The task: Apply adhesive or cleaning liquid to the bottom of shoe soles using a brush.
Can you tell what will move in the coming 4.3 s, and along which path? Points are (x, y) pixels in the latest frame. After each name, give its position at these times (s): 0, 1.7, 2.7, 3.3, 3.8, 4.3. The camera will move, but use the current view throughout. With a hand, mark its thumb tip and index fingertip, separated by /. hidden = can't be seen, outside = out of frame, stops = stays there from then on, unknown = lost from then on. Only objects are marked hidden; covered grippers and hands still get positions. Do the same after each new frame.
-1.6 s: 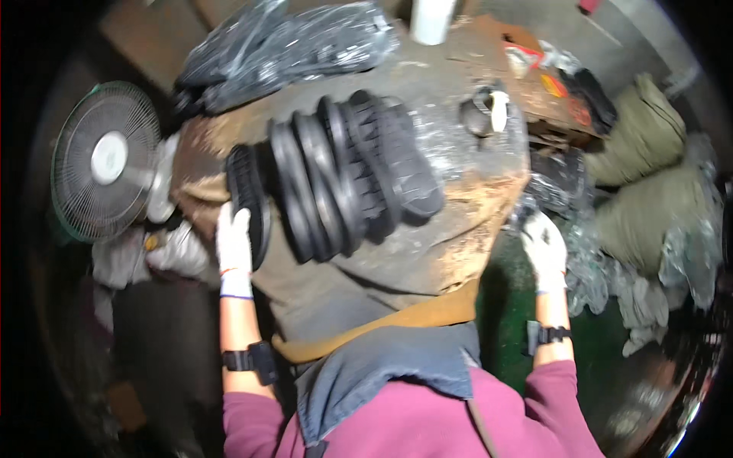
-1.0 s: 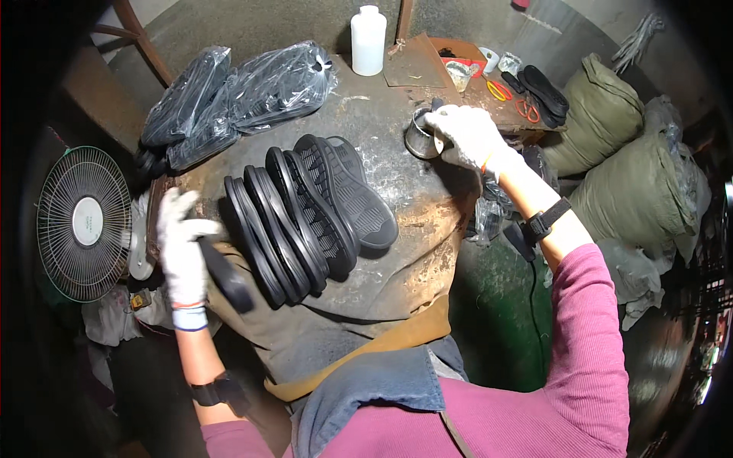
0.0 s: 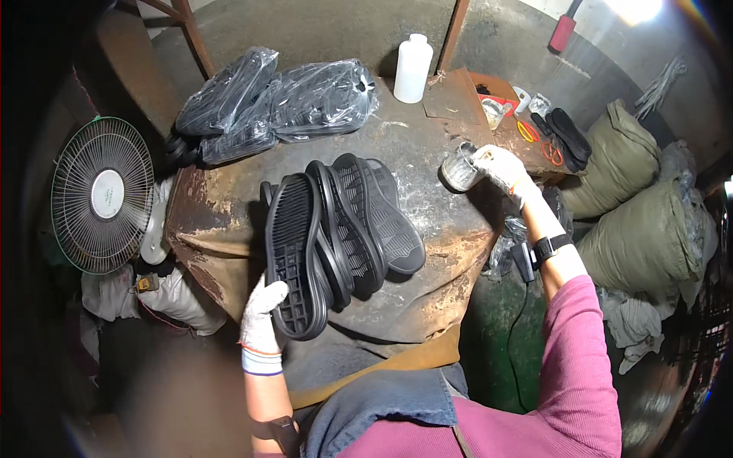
wooden-handled brush: (476, 158) (385, 168) (423, 173) (378, 163) (353, 220) (354, 228)
black rubber shoe sole: (297, 256) (353, 246) (346, 231) (346, 248) (336, 248) (333, 246)
left hand: (280, 287)/(289, 259) (307, 239)/(364, 237) (294, 243)/(339, 242) (297, 245)/(352, 240) (292, 250)/(341, 241) (296, 246)/(335, 231)
right hand: (475, 164)/(474, 162) (387, 179)/(384, 164) (410, 188)/(409, 175) (372, 178)/(364, 163) (353, 226)/(345, 209) (349, 250)/(338, 236)

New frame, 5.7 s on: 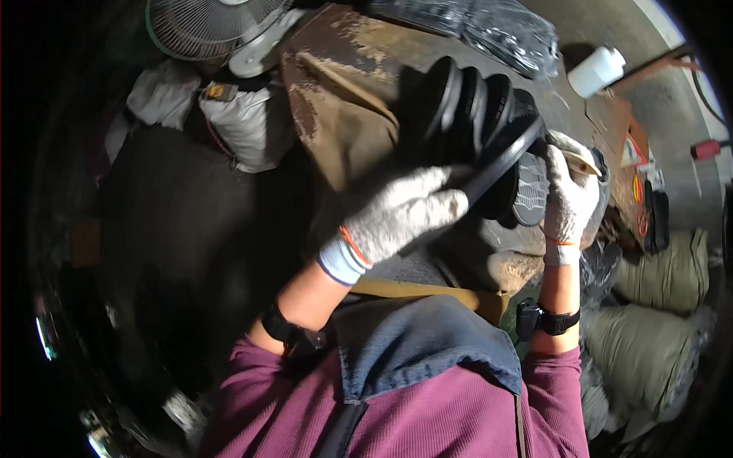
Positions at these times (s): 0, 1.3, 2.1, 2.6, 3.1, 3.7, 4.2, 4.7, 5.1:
wooden-handled brush: (564, 155) (624, 185) (594, 164) (592, 141) (552, 167) (553, 163) (493, 216) (505, 194) (573, 136)
black rubber shoe sole: (436, 101) (436, 101) (390, 78) (511, 167) (502, 177) (505, 159) (494, 132) (493, 133) (497, 153)
left hand: (446, 198)/(458, 178) (412, 145)/(394, 128) (389, 111)/(378, 84) (484, 137)/(525, 174) (483, 147)/(518, 182) (484, 126)/(528, 158) (471, 107)/(510, 141) (473, 135)/(481, 130) (477, 142)/(492, 148)
right hand: (547, 153)/(551, 139) (630, 193)/(633, 182) (600, 172)/(599, 165) (603, 157)/(605, 143) (561, 170)/(561, 157) (558, 169)/(561, 156) (497, 237)/(499, 217) (504, 193)/(502, 181) (566, 134)/(572, 126)

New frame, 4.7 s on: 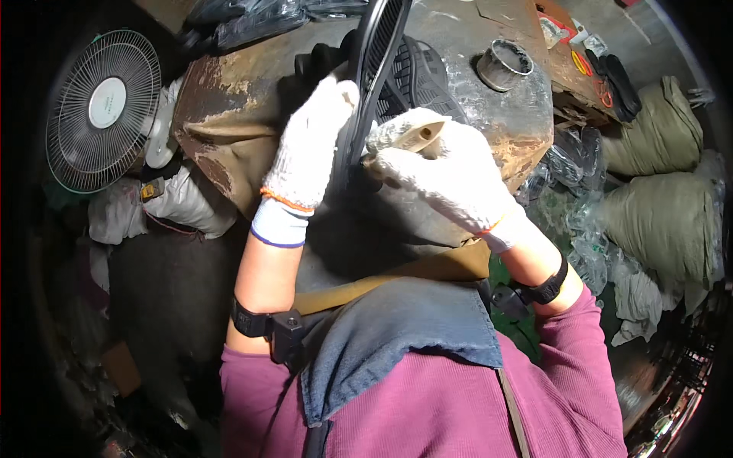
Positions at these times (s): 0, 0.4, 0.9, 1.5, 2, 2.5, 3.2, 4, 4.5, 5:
wooden-handled brush: (395, 149) (447, 40) (436, 41) (401, 81) (410, 97) (367, 190) (366, 190) (383, 54) (371, 113) (400, 85)
black rubber shoe sole: (366, 92) (380, 108) (385, 135) (369, 143) (377, 142) (348, 113) (330, 98) (325, 114) (318, 111) (348, 135)
left hand: (342, 107)/(352, 96) (345, 113)/(373, 106) (330, 130)/(389, 139) (332, 133)/(399, 135) (328, 129)/(403, 133) (298, 122)/(360, 103) (292, 122)/(313, 101) (298, 113)/(318, 107) (281, 136)/(304, 125) (311, 152)/(344, 146)
right hand: (390, 150)/(387, 136) (437, 44)/(440, 31) (425, 47)/(426, 37) (404, 95)/(396, 75) (414, 110)/(407, 98) (369, 206)/(356, 187) (357, 195)/(353, 176) (396, 55)/(390, 46) (355, 126)/(353, 112) (393, 87)/(389, 76)

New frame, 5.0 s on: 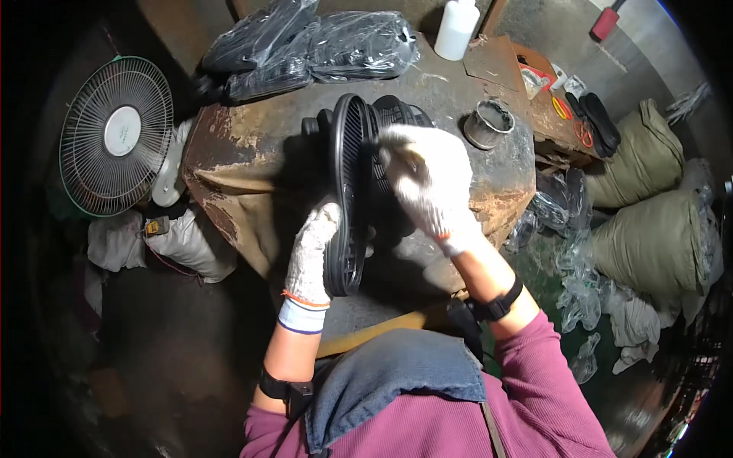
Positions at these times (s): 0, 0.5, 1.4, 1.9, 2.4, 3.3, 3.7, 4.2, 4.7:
wooden-handled brush: (395, 151) (402, 117) (340, 222) (393, 196) (461, 125) (494, 114) (499, 128) (495, 108) (451, 79)
black rubber shoe sole: (348, 195) (346, 212) (322, 200) (160, 344) hidden hidden hidden hidden hidden
black rubber shoe sole: (310, 132) (310, 132) (310, 132) (310, 132) (310, 132) (277, 186) (319, 157) (288, 168) (307, 163)
left hand: (314, 210)/(344, 205) (300, 205)/(370, 202) (340, 230)/(345, 190) (140, 358)/(138, 320) (301, 186)/(285, 176) (258, 197)/(245, 202) (262, 186)/(285, 173) (317, 212)/(282, 174) (283, 188)/(346, 162)
right hand: (389, 153)/(385, 142) (394, 116)/(399, 103) (347, 236)/(338, 219) (400, 210)/(392, 196) (476, 136)/(464, 121) (494, 116)/(494, 113) (498, 126)/(498, 126) (502, 110)/(499, 105) (449, 97)/(448, 83)

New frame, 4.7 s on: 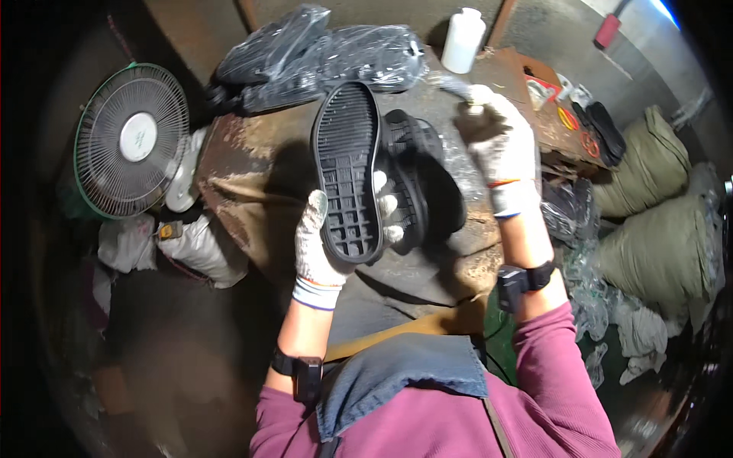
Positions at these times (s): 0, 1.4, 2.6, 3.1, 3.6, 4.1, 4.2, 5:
wooden-handled brush: (470, 96) (473, 155) (422, 155) (369, 226) (374, 243) (441, 164) (443, 162) (436, 133)
black rubber shoe sole: (348, 174) (396, 205) (374, 214) (334, 215) (325, 202) (344, 246) (318, 276) hidden
black rubber shoe sole: (354, 181) (354, 181) (354, 181) hidden hidden hidden hidden (336, 183)
left hand: (308, 193)/(369, 172) (350, 201)/(390, 201) (331, 208)/(389, 201) (317, 199)/(360, 178) (299, 189)/(343, 180) (368, 251)/(371, 236) (347, 265)/(363, 246) (309, 216)/(298, 201)
right hand: (467, 114)/(466, 100) (472, 157)/(467, 143) (423, 166)/(417, 146) (370, 241)/(359, 225) (380, 246)/(371, 236) (436, 165)/(430, 151) (438, 160)/(432, 149) (471, 135)/(465, 118)

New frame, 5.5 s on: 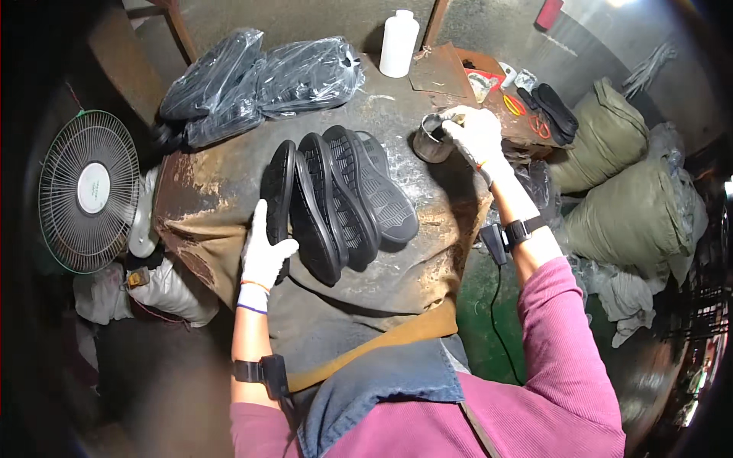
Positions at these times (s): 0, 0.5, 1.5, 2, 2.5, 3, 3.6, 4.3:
wooden-handled brush: (447, 123) (455, 121) (344, 246) (369, 230) (393, 146) (360, 164) (356, 175) (313, 268)
black rubber shoe sole: (277, 208) (269, 194) (317, 196) (327, 199) (341, 226) (336, 241) (313, 242) (296, 234)
left hand: (292, 242)/(265, 200) (234, 211)/(297, 185) (283, 206)/(333, 193) (301, 236)/(298, 197) (309, 234)/(334, 219) (302, 243)/(348, 234) (274, 243)/(333, 233) (263, 248)/(294, 223)
right hand: (446, 126)/(449, 119) (460, 125)/(457, 122) (347, 248)/(342, 233) (363, 239)/(358, 232) (386, 157)/(379, 150) (356, 167)/(346, 155) (358, 184)/(352, 170) (321, 281)/(306, 268)

